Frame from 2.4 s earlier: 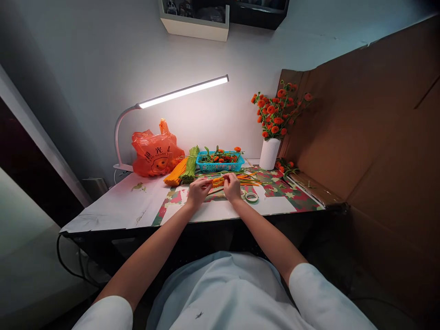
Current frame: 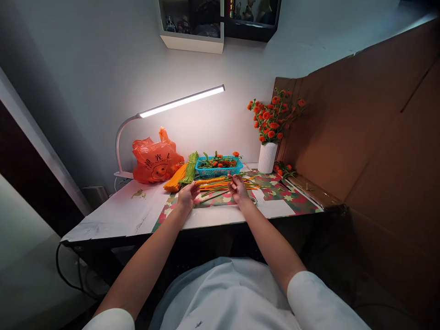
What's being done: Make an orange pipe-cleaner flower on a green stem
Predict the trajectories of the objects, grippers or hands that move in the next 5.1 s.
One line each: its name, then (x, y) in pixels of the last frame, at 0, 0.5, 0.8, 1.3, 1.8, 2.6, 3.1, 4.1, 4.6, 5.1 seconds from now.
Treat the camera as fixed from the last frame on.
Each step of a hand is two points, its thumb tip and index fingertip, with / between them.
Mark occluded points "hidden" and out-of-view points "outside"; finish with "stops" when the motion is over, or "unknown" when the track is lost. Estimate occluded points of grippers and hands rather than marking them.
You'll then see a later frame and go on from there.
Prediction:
orange and green pipe-cleaner flower piece: (213, 182) (210, 188) (209, 189) (209, 189) (208, 183) (215, 195) (216, 190) (209, 179) (203, 183) (207, 180)
left hand: (195, 182)/(196, 183) (194, 182)/(195, 180) (195, 179)/(196, 180) (196, 180)/(197, 181) (191, 180)/(192, 182) (202, 184)/(204, 185) (213, 193)/(213, 189) (212, 190)/(215, 190) (206, 187)/(205, 184) (204, 185)/(205, 184)
right hand: (233, 175)/(236, 177) (227, 177)/(229, 178) (223, 183)/(224, 184) (220, 187)/(224, 187) (226, 181)/(227, 178) (228, 177)/(226, 174) (211, 193)/(207, 187) (215, 190)/(208, 192) (212, 191)/(208, 191) (219, 184)/(220, 186)

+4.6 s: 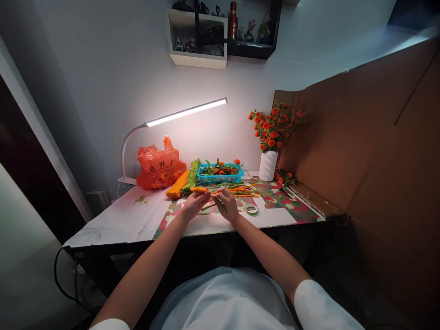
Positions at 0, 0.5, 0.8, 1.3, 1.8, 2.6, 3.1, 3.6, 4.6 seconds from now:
orange and green pipe-cleaner flower piece: (205, 191) (209, 187) (212, 185) (210, 198) (214, 198) (211, 193) (206, 192) (217, 201) (215, 202)
left hand: (208, 194)/(207, 192) (206, 192)/(206, 191) (203, 189)/(204, 183) (212, 196)/(213, 195) (213, 201)/(219, 194) (211, 197)/(215, 190) (199, 187)/(202, 187) (209, 201)/(212, 193) (206, 199)/(210, 194)
right hand: (214, 199)/(210, 199) (220, 191)/(221, 194) (227, 187)/(227, 190) (224, 188)/(228, 196) (225, 187)/(227, 191) (224, 188)/(227, 192) (220, 189)/(224, 195) (227, 188)/(226, 185) (226, 196)/(222, 195)

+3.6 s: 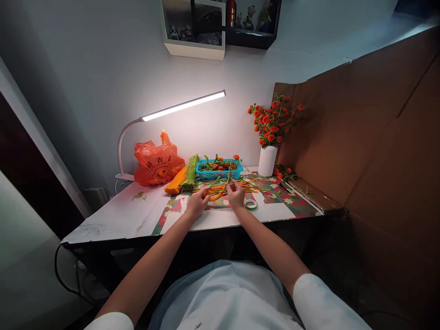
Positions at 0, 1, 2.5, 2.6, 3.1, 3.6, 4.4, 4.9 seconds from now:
right hand: (225, 183)/(225, 181) (225, 192)/(221, 190) (227, 191)/(222, 191) (227, 191)/(223, 191) (224, 192)/(221, 192) (222, 191)/(219, 192) (222, 192)/(218, 195) (221, 194)/(218, 197)

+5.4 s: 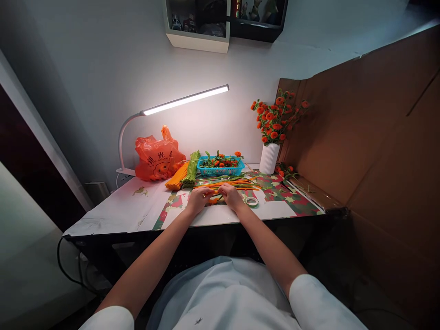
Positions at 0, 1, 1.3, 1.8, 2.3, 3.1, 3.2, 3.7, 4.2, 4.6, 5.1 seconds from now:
left hand: (213, 193)/(215, 193) (212, 190)/(214, 190) (213, 190)/(213, 187) (212, 191)/(214, 190) (213, 191)/(215, 190) (213, 190)/(214, 189) (213, 190)/(214, 189) (216, 192)/(214, 186) (215, 189)/(212, 186) (212, 186)/(210, 185) (214, 193)/(215, 188)
right hand: (221, 191)/(218, 196) (224, 189)/(219, 190) stops

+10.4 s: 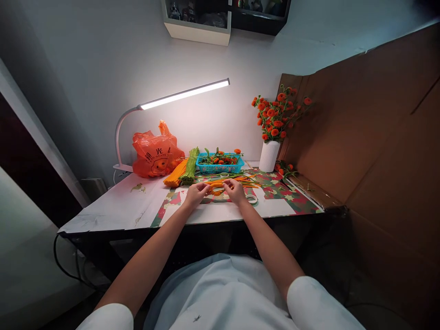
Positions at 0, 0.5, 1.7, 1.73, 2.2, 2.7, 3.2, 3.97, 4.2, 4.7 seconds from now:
orange and green pipe-cleaner flower piece: (217, 189) (212, 183) (211, 191) (211, 191) (211, 193) (216, 187) (215, 183) (214, 188) (211, 191) (207, 192)
left hand: (213, 185)/(211, 190) (198, 178)/(198, 182) (215, 185)/(212, 193) (216, 185)/(213, 194) (216, 188)/(212, 199) (212, 186)/(210, 196) (206, 180)/(203, 190) (212, 188)/(211, 192) (218, 199)/(218, 188) (211, 193)/(209, 195)
right hand: (224, 184)/(223, 186) (231, 179)/(233, 188) (233, 175)/(234, 185) (233, 175)/(234, 185) (232, 179)/(228, 182) (223, 183)/(225, 191) (226, 179)/(229, 189) (219, 184)/(219, 192) (216, 188)/(218, 196) (213, 191)/(218, 199)

